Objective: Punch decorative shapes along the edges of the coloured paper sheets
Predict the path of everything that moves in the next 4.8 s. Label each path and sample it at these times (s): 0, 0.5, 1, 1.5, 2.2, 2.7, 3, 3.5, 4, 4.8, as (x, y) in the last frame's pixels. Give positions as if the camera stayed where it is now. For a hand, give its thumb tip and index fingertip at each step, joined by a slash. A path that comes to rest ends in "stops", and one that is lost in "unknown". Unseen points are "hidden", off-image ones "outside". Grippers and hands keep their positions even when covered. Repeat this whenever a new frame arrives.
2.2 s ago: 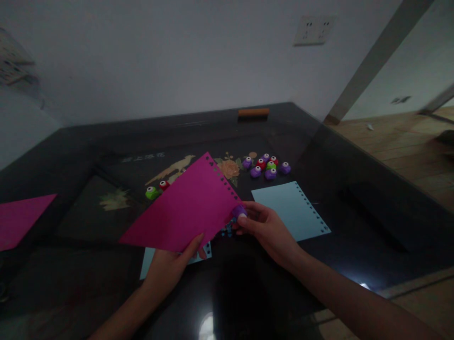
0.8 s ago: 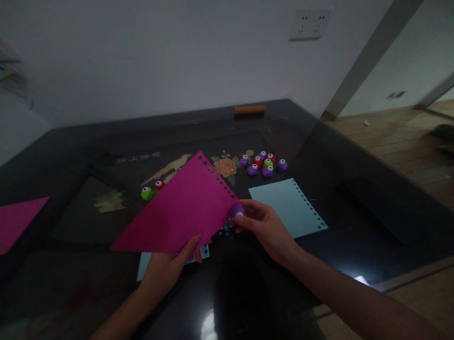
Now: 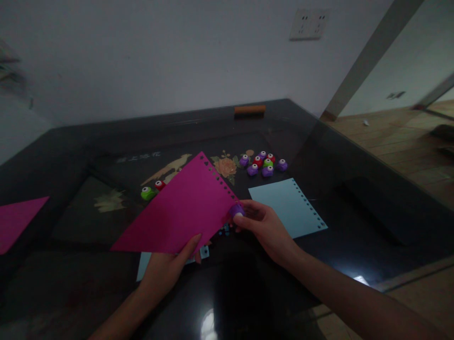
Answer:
pink paper sheet with punched edge: (181, 210) (182, 211) (182, 211) (183, 212) (183, 213) (183, 213) (184, 213) (182, 212) (177, 209) (164, 200)
left hand: (199, 236)/(196, 259) (199, 237)/(196, 259) (199, 237)/(196, 259) (199, 238)/(196, 260) (199, 239)/(195, 259) (198, 239)/(195, 260) (199, 240)/(196, 258) (199, 238)/(197, 256) (196, 234)/(195, 253) (186, 227)/(186, 246)
right hand: (233, 219)/(232, 206) (232, 220)/(232, 208) (233, 220)/(232, 208) (233, 219)/(232, 207) (232, 219)/(232, 208) (232, 219)/(232, 208) (232, 218)/(233, 208) (231, 216)/(232, 207) (227, 220)/(228, 204) (242, 198)/(227, 209)

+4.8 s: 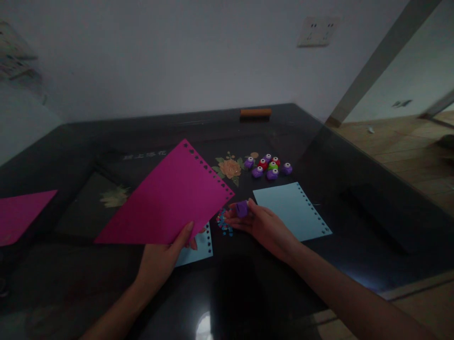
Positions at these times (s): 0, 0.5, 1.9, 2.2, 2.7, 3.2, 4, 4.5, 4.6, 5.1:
pink paper sheet with punched edge: (172, 198) (172, 198) (174, 188) (182, 192) (188, 194) (193, 196) (193, 196) (195, 198) (196, 198) (214, 213)
purple craft punch: (242, 209) (237, 215) (243, 205) (244, 206) (264, 180) (289, 152) (284, 158) stops
left hand: (192, 225)/(191, 244) (192, 225)/(192, 246) (186, 217)/(184, 237) (190, 220)/(188, 240) (195, 221)/(192, 242) (195, 221)/(191, 243) (195, 224)/(192, 246) (197, 226)/(193, 247) (197, 227)/(193, 248) (212, 241)/(209, 253)
right hand: (248, 199)/(232, 209) (240, 208)/(229, 210) (240, 221)/(237, 196) (240, 222)/(238, 198) (262, 189)/(261, 173) (286, 153)/(287, 150) (282, 157)/(282, 155) (284, 154)/(284, 153) (288, 152)/(285, 152) (259, 203)/(250, 201)

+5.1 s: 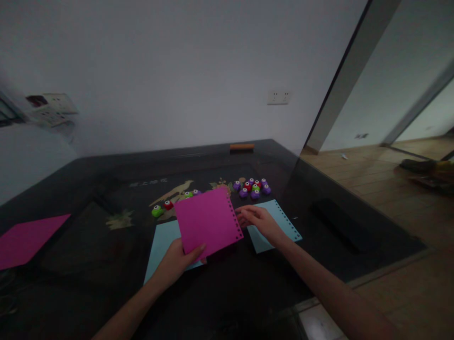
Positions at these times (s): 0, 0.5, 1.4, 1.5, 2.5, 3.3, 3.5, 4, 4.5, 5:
pink paper sheet with punched edge: (209, 223) (223, 232) (270, 219) (272, 219) (270, 222) stops
left hand: (206, 244)/(204, 257) (212, 243)/(214, 267) (245, 226)/(253, 222) (250, 238)/(260, 229) (248, 244)/(257, 235) (248, 244)/(258, 236) (248, 244)/(258, 236) (248, 243)/(257, 235) (242, 236)/(248, 222) (242, 235)/(249, 222)
right hand: (241, 212)/(235, 212) (241, 219)/(237, 216) (280, 202)/(280, 199) (280, 204)/(279, 201) (277, 209)/(276, 204) (280, 208)/(278, 200) (281, 208)/(278, 200) (281, 209)/(278, 200) (287, 209)/(279, 201) (286, 210)/(279, 202)

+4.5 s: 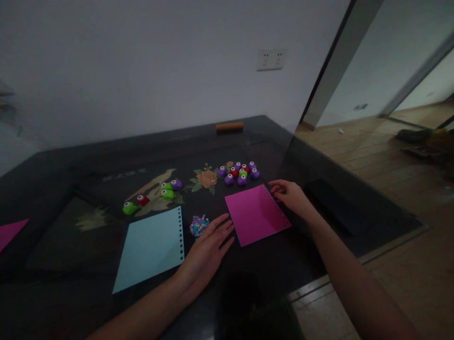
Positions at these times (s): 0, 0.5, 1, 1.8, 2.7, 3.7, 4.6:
left hand: (222, 231)/(230, 215) (222, 230)/(231, 214) (242, 245)/(255, 231) (251, 244)/(258, 229) (153, 222)/(161, 211) (150, 241)/(147, 213) (148, 237)/(142, 213)
right hand: (275, 194)/(268, 186) (274, 196)/(267, 188) (267, 188)/(261, 186) (244, 189)/(242, 191) (215, 196)/(211, 196) (175, 228)/(174, 209) (173, 214)/(178, 217)

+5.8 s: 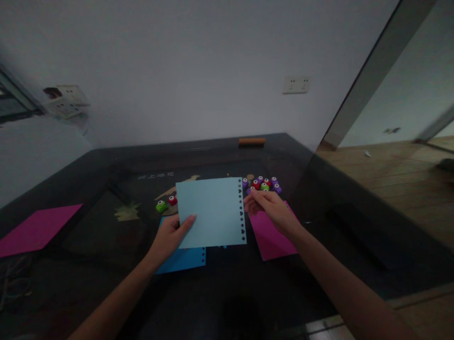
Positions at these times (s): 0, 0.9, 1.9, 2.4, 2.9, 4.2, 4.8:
light blue paper sheet with punched edge: (211, 212) (215, 226) (222, 232) (233, 208) (236, 204) (240, 195) (235, 198)
purple craft punch: (202, 190) (202, 190) (202, 190) (202, 190) (202, 190) (204, 221) (222, 245)
left hand: (195, 219)/(193, 229) (199, 229)/(192, 244) (199, 229)/(193, 245) (159, 202)/(163, 201) (181, 196)/(184, 189) (210, 222)/(206, 210) (227, 249)/(228, 236)
right hand: (250, 191)/(244, 205) (236, 225)/(239, 230) (236, 232)/(233, 224) (244, 214)/(244, 210) (247, 211)/(246, 207) (250, 203)/(249, 200) (245, 206)/(245, 208)

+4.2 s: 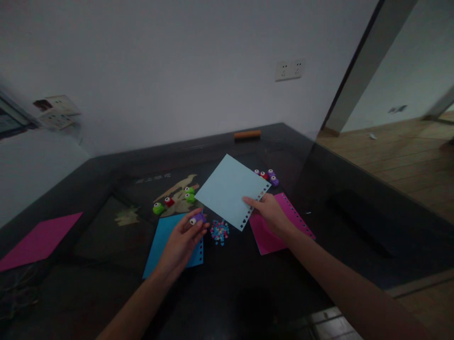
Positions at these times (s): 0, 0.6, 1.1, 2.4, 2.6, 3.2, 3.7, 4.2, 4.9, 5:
light blue paper sheet with punched edge: (233, 191) (228, 195) (223, 199) (215, 201) (214, 202) (223, 204) stops
purple craft punch: (197, 220) (216, 244) stops
left hand: (203, 221)/(200, 209) (220, 248)/(222, 234) (222, 255)/(221, 240) (223, 254)/(222, 244) (222, 249)/(220, 245) (221, 246)/(222, 241) (222, 246)/(222, 241) (223, 245)/(223, 239) (222, 244)/(225, 233) (222, 244)/(225, 233)
right hand: (243, 199)/(243, 195) (238, 202)/(239, 204) (233, 208)/(235, 211) (224, 222)/(230, 230) stops

